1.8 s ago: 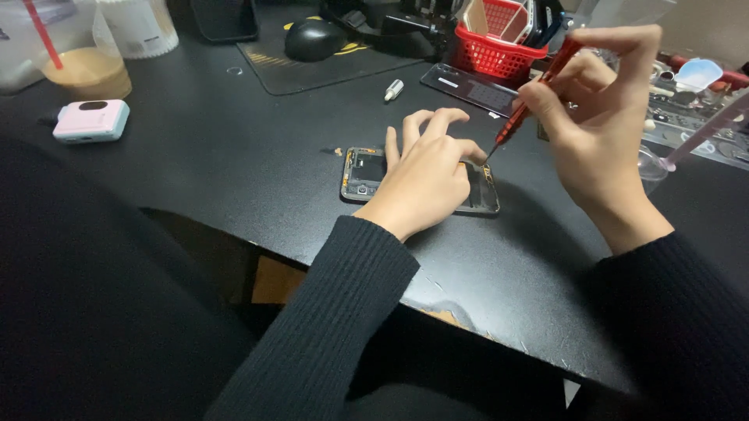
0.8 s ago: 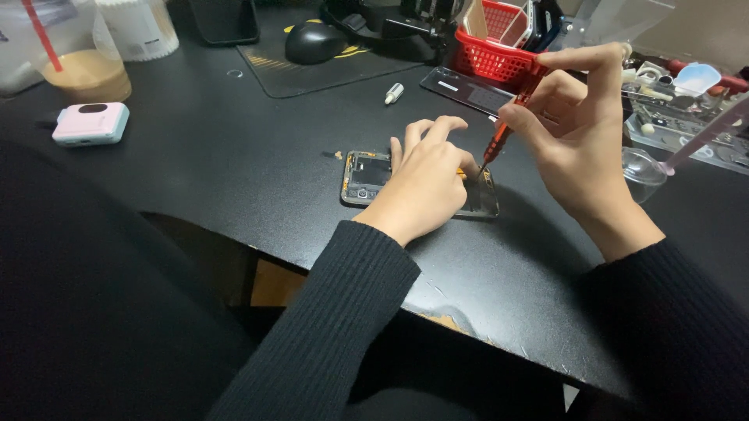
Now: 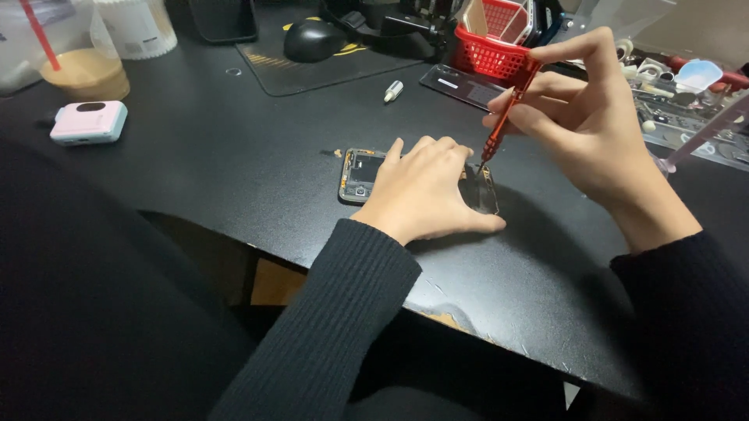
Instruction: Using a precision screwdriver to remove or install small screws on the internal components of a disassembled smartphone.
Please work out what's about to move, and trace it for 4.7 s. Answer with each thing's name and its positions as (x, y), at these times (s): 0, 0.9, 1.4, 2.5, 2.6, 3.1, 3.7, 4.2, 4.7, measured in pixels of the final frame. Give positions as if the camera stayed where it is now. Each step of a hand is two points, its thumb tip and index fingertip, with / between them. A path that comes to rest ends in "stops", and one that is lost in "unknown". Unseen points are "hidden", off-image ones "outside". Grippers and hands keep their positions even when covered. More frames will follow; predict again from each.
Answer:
left hand: (504, 225)/(467, 173) (509, 219)/(458, 168) (509, 215)/(458, 172) (510, 211)/(457, 173) (509, 209)/(455, 170) (507, 208)/(455, 168) (506, 210)/(452, 176) (507, 211)/(459, 174) (506, 211)/(461, 165)
right hand: (512, 107)/(536, 67) (515, 102)/(545, 63) (496, 103)/(541, 67) (505, 90)/(533, 62) (517, 98)/(543, 64) (500, 94)/(564, 69) (493, 106)/(536, 72) (496, 109)/(524, 66) (484, 107)/(533, 69)

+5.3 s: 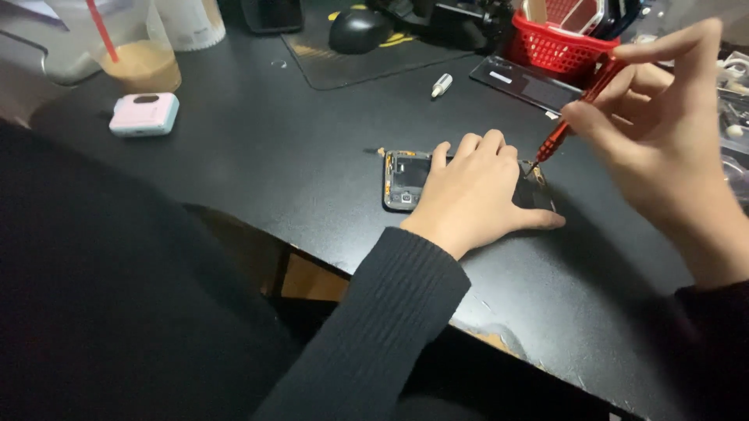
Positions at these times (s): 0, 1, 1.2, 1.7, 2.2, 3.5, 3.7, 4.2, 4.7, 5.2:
left hand: (567, 224)/(510, 173) (561, 219)/(514, 183) (562, 218)/(511, 192) (563, 219)/(512, 190) (564, 217)/(510, 188) (562, 218)/(510, 187) (564, 217)/(511, 185) stops
right hand: (568, 108)/(633, 64) (559, 106)/(590, 113) (582, 96)/(612, 59) (548, 102)/(615, 63) (578, 99)/(578, 97) (561, 107)/(630, 62) (581, 102)/(613, 59) (561, 110)/(616, 62) (554, 109)/(611, 58) (566, 115)/(617, 63)

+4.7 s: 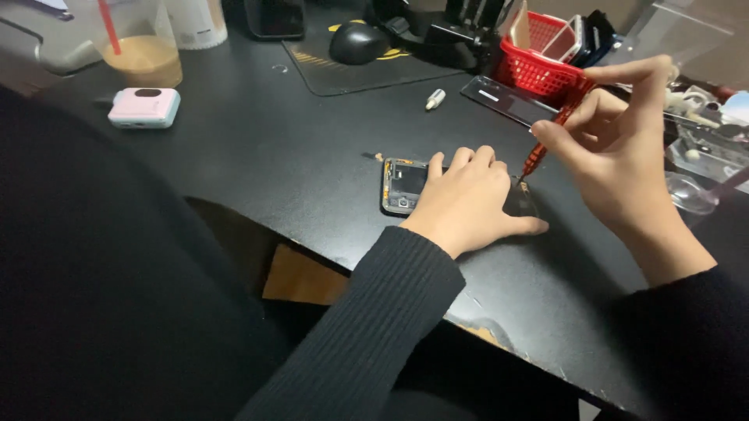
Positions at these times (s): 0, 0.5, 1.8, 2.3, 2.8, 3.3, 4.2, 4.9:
red precision screwdriver: (556, 127) (557, 130) (748, 150) (743, 150) outside (672, 99) (632, 110) (635, 106)
left hand: (549, 227)/(499, 191) (552, 226)/(500, 192) (552, 226)/(498, 188) (551, 227)/(496, 191) (558, 224)/(509, 175) (570, 186)/(540, 154) (562, 176)/(543, 178) (557, 174)/(537, 180)
right hand: (540, 126)/(591, 84) (551, 132)/(596, 88) outside outside/(744, 114) outside (701, 71)/outside (657, 75)/(699, 59) (654, 75)/(703, 57)

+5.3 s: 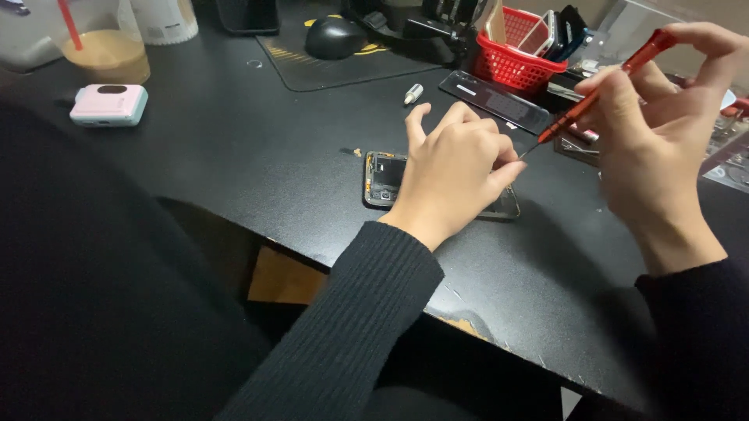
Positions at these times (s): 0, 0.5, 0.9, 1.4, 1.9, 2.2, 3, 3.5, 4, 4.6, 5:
red precision screwdriver: (594, 96) (562, 106) (560, 106) (567, 104) (587, 95) (589, 96) (590, 96) (589, 97) (588, 97) (583, 98) (568, 114)
left hand: (522, 166)/(509, 173) (507, 174)/(494, 178) (507, 174)/(495, 178) (505, 172)/(496, 179) (505, 172)/(496, 180) (511, 171)/(499, 176) (508, 172)/(498, 179) (507, 173)/(497, 177) (506, 172)/(497, 177) (515, 170)/(505, 179) (511, 174)/(512, 181)
right hand: (608, 62)/(662, 47) (566, 93)/(616, 56) (561, 93)/(615, 56) (571, 84)/(631, 53) (592, 71)/(648, 46) (598, 67)/(652, 37) (598, 65)/(653, 40) (595, 67)/(651, 44) (592, 69)/(651, 41) (587, 80)/(643, 52) (573, 98)/(624, 66)

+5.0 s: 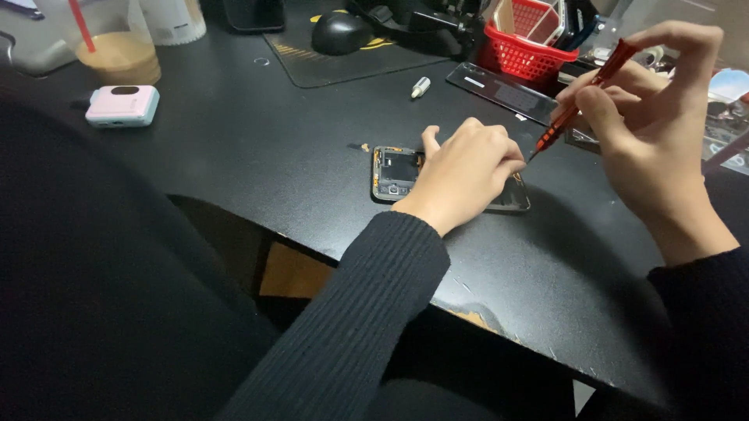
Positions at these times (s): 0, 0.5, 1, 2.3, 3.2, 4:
red precision screwdriver: (578, 102) (566, 112) (566, 114) (563, 110) stops
left hand: (520, 165)/(521, 172) (514, 167)/(516, 182) (514, 165)/(513, 184) (513, 157)/(501, 169) (504, 148)/(500, 144) (512, 181)/(498, 180)
right hand: (583, 85)/(636, 50) (566, 101)/(613, 65) (564, 103)/(615, 70) (584, 93)/(611, 65) (561, 114)/(605, 65) (561, 110)/(592, 62)

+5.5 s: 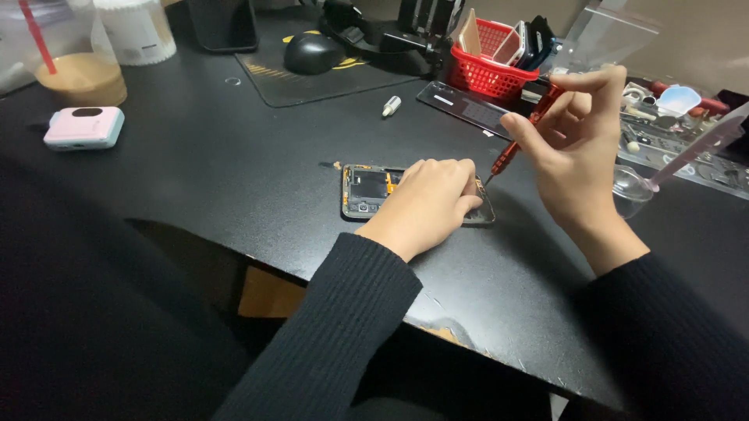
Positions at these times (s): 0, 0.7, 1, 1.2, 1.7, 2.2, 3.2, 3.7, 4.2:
red precision screwdriver: (523, 134) (522, 134) (521, 133) (514, 130) (517, 130) (517, 135) (520, 132) (509, 129) (510, 130)
right hand: (507, 115)/(559, 89) (511, 123)/(559, 91) (505, 118)/(559, 92) (517, 120)/(544, 88) (521, 127)/(550, 88) (502, 122)/(554, 92) (513, 128)/(557, 90) (509, 124)/(537, 84) (503, 132)/(538, 88)

